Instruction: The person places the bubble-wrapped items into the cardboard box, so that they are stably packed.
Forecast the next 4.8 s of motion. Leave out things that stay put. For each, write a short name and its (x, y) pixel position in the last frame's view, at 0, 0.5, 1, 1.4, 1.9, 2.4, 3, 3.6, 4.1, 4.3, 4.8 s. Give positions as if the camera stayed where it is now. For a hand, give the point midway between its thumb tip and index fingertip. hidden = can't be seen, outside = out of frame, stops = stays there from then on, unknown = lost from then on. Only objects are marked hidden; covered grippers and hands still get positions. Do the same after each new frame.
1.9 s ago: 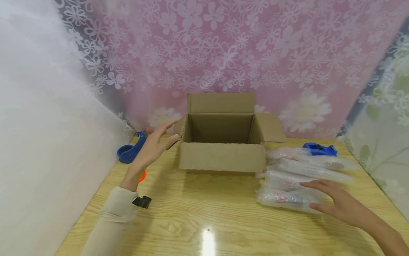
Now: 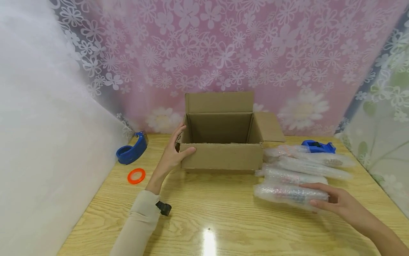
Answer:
bubble-wrapped pink and blue bottle: (291, 194) (290, 169) (272, 134) (250, 128) (225, 131) (219, 135) (222, 137) (233, 140) (246, 142) stops
right hand: (310, 189) (312, 168) (294, 136) (270, 127) (243, 128) (235, 132) (232, 132) (237, 132) (241, 130) (248, 128) (297, 132)

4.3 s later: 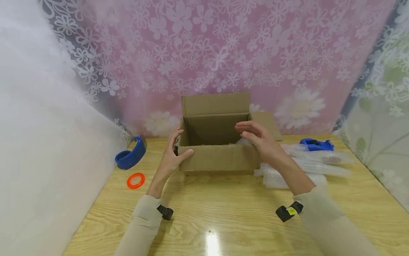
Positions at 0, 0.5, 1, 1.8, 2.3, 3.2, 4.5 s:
bubble-wrapped pink and pale green bottle: (279, 179) (279, 179) (279, 179) (279, 179) (286, 176) (287, 178) (286, 171)
right hand: (244, 128) (293, 131) (315, 157) (317, 170) (314, 176) (310, 183) (320, 171)

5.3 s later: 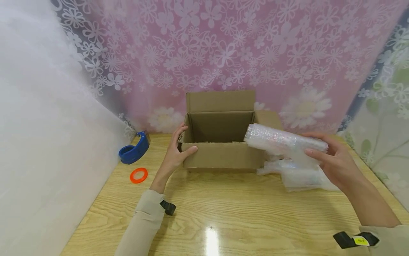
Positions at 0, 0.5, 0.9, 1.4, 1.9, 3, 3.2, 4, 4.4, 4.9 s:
bubble-wrapped pink and pale green bottle: (286, 142) (255, 132) (236, 130) (220, 130) (222, 134) (230, 138) (232, 141) stops
right hand: (308, 143) (279, 131) (257, 126) (241, 122) (237, 124) (236, 129) (237, 128) (250, 132) (274, 147) (302, 152)

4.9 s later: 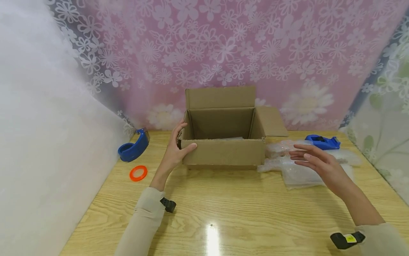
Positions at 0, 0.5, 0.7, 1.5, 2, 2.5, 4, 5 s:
bubble-wrapped white and blue item: (311, 174) (311, 174) (311, 174) (321, 185) (323, 187) (325, 189) (297, 146) (241, 128)
right hand: (304, 150) (325, 151) (333, 153) (336, 176) (337, 185) (338, 186) (318, 147) (260, 124)

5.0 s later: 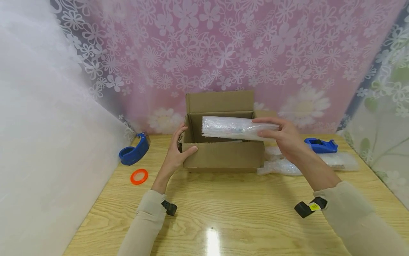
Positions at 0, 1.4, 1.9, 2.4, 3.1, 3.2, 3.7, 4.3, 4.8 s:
bubble-wrapped white and blue item: (240, 129) (220, 134) (221, 137) (237, 140) stops
right hand: (259, 127) (235, 132) (233, 135) (235, 130) (270, 121) (278, 122) (302, 131) (328, 142) (340, 147)

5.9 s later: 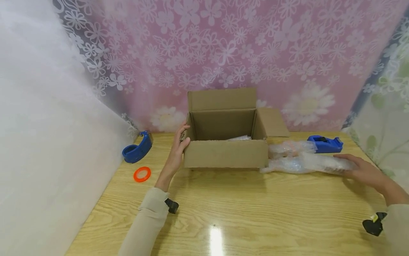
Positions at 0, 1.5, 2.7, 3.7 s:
flat bubble-wrapped brown item: (329, 164) (331, 160) (290, 118) (239, 121)
right hand: (339, 162) (345, 163) (316, 120) (258, 121)

